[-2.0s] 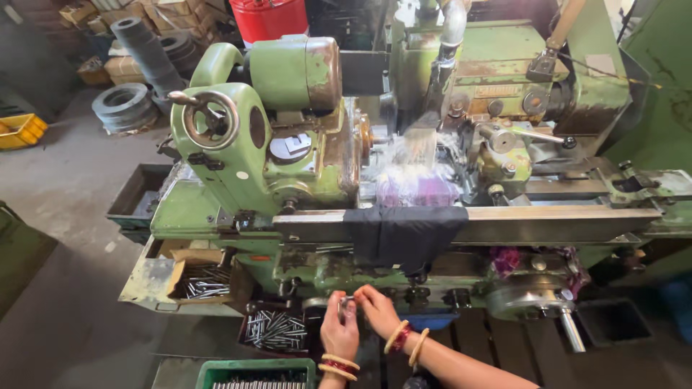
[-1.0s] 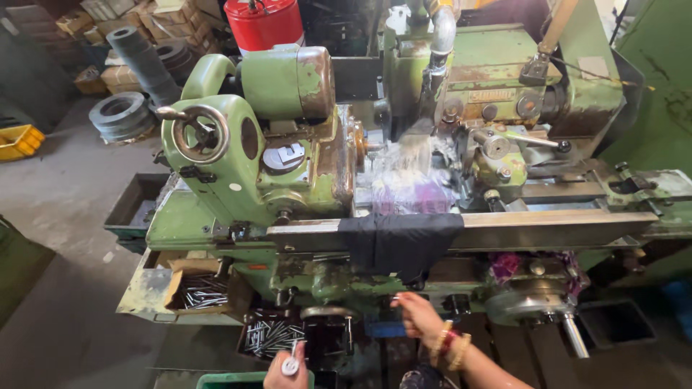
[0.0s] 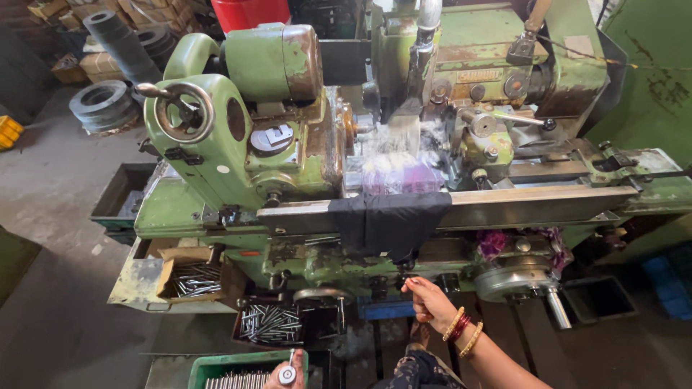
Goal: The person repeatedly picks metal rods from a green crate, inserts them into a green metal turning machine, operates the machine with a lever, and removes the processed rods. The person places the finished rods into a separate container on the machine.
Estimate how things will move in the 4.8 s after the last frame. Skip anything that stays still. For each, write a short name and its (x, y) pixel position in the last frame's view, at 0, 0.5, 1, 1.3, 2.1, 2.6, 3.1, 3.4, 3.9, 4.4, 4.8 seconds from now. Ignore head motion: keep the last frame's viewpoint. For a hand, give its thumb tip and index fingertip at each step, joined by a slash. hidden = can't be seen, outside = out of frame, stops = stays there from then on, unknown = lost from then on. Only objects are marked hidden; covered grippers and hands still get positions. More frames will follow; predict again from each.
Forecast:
round steel drive clamp with pin: (288, 375) (285, 371) (287, 371) (287, 368) (301, 351) (356, 253) (387, 159) (400, 123) (396, 121) stops
steel rod: (288, 376) (285, 372) (287, 372) (287, 368) (301, 350) (357, 249) (418, 136) hidden hidden hidden hidden
left hand: (302, 338)/(297, 358) (296, 346)/(292, 372) (298, 348)/(293, 372) (299, 345)/(294, 366) (314, 327)/(307, 346) (376, 227)/(363, 241) (414, 101)/(414, 107) (405, 111)/(405, 118) stops
right hand: (410, 281)/(406, 290) (401, 281)/(399, 291) (399, 281)/(397, 291) (401, 282)/(399, 291) (401, 281)/(400, 290) (403, 231)/(401, 235) (550, 97)/(550, 92) (538, 119)/(533, 115) stops

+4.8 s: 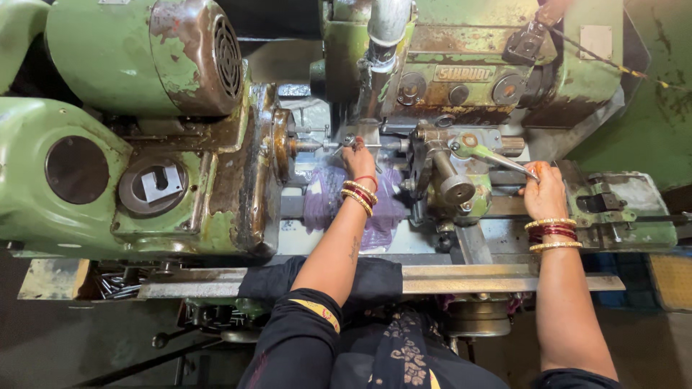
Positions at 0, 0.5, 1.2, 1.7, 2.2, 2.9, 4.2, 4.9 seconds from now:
steel lever with black knob: (502, 161) (489, 167) (496, 158) (500, 163) stops
round steel drive clamp with pin: (349, 142) (331, 140) (319, 149) (320, 148) (311, 147) (311, 147) hidden hidden
round steel drive clamp with pin: (327, 147) hidden hidden hidden hidden (149, 377) (264, 346) (309, 325)
steel rod: (357, 146) (355, 155) (352, 169) (351, 165) (292, 229) (152, 380) outside outside
left hand: (357, 134)/(360, 143) (338, 126)/(345, 132) (327, 131)/(338, 135) (326, 131)/(334, 135) (379, 180)/(372, 178) (166, 370)/(156, 363) outside outside
right hand: (535, 178)/(528, 172) (517, 186)/(518, 186) (527, 169)/(528, 167) (549, 181)/(550, 163) (555, 295)/(560, 288) (353, 351)/(349, 344) (274, 343)/(278, 342) (323, 325)/(324, 328)

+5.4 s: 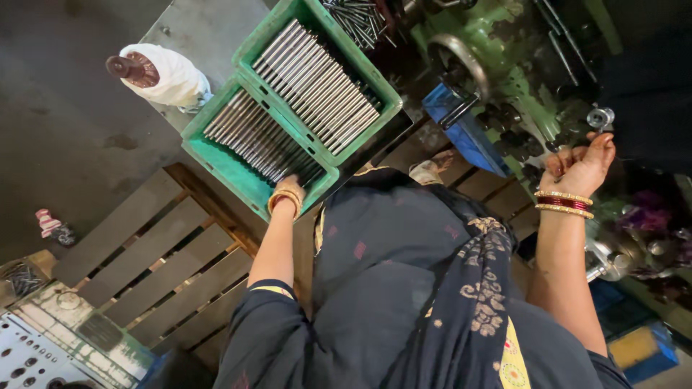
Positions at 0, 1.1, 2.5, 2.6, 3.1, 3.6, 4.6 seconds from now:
round steel drive clamp with pin: (600, 118) (577, 124) (504, 73) (505, 74) (520, 80) (521, 87) (476, 110)
steel rod: hidden hidden (458, 107) (458, 107) (466, 114) (475, 125) (455, 90)
left hand: (296, 185)/(299, 179) (301, 178)/(300, 181) (492, 82)/(503, 62) (490, 80)/(501, 62) (505, 89)/(515, 69) (510, 103)/(524, 83) (505, 110)/(484, 104)
right hand: (616, 134)/(597, 137) (588, 132)/(574, 139) (530, 85)/(522, 90) (525, 93)/(525, 90) (546, 110)/(534, 106) (543, 107)/(542, 107) (483, 101)/(466, 138)

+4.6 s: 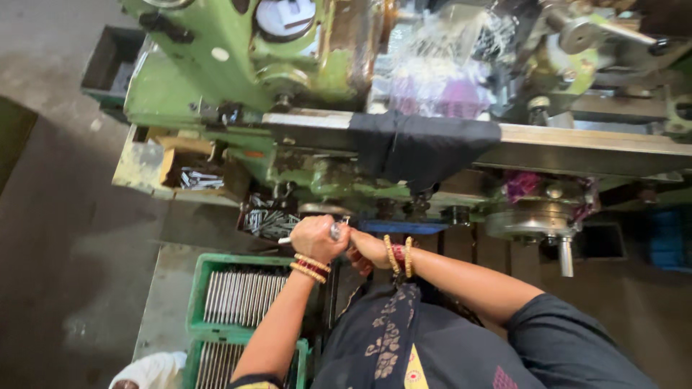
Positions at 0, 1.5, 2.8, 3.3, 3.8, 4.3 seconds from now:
steel lever with black knob: (622, 32) (622, 32) (595, 41) (598, 39) (600, 38) (593, 44)
round steel drive clamp with pin: (336, 230) (296, 259) (450, 4) (449, 10) (449, 9) (436, 7)
steel rod: (306, 237) (300, 256) hidden hidden hidden (460, 23)
left hand: (343, 220)/(329, 228) (312, 248)/(316, 257) (454, 2)/(452, 10) (454, 10)/(449, 20) (453, 9)/(450, 21) outside/(444, 13)
right hand: (342, 220)/(355, 245) (410, 218)/(411, 225) (634, 52)/(632, 42) (634, 50)/(633, 42) (636, 46)/(634, 41) (627, 48)/(620, 58)

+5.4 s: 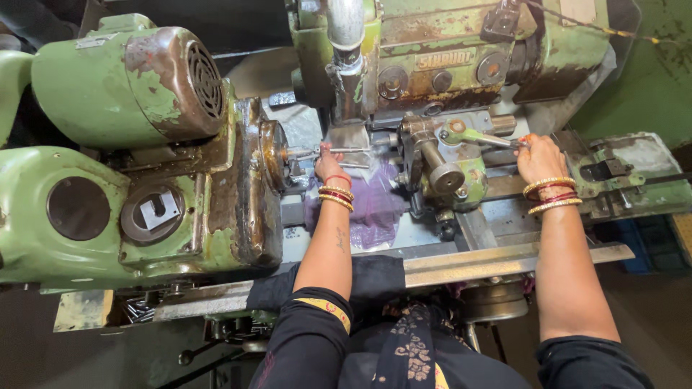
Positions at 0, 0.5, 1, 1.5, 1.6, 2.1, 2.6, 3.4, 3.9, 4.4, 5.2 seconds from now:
steel lever with black knob: (487, 139) (486, 145) (499, 145) stops
round steel drive clamp with pin: hidden hidden hidden (292, 219) (193, 282) (263, 385) outside (319, 340) (336, 333) (339, 334) (268, 387)
steel rod: (348, 165) (347, 164) (326, 186) (289, 225) (212, 277) outside outside outside outside outside hidden
left hand: (318, 136)/(327, 136) (319, 136)/(325, 134) (378, 180)/(365, 176) (304, 222)/(280, 211) (224, 282)/(197, 273) (271, 382)/(257, 375) outside outside outside outside outside
right hand: (524, 147)/(522, 144) (516, 162)/(519, 158) unknown

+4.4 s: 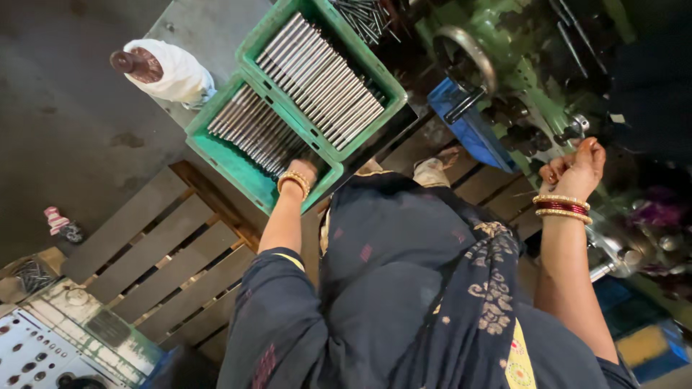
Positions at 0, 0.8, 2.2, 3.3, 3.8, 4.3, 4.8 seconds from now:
round steel drive clamp with pin: (578, 125) (509, 85) (475, 102) (361, 77) (360, 79) (369, 88) (375, 91)
steel rod: hidden (433, 118) (480, 61) (360, 78) (359, 80) (368, 89) (374, 92)
left hand: (313, 170)/(311, 170) (443, 111)/(464, 67) (526, 105)/(502, 97) (401, 63)/(380, 81) (392, 68)/(368, 90) (399, 82)/(373, 94) (405, 85)/(377, 98)
right hand: (596, 137)/(581, 146) (521, 99)/(509, 109) (487, 86)/(470, 105) (586, 137)/(570, 142) (578, 145)/(562, 150) (575, 153)/(559, 159) (568, 156)/(551, 162)

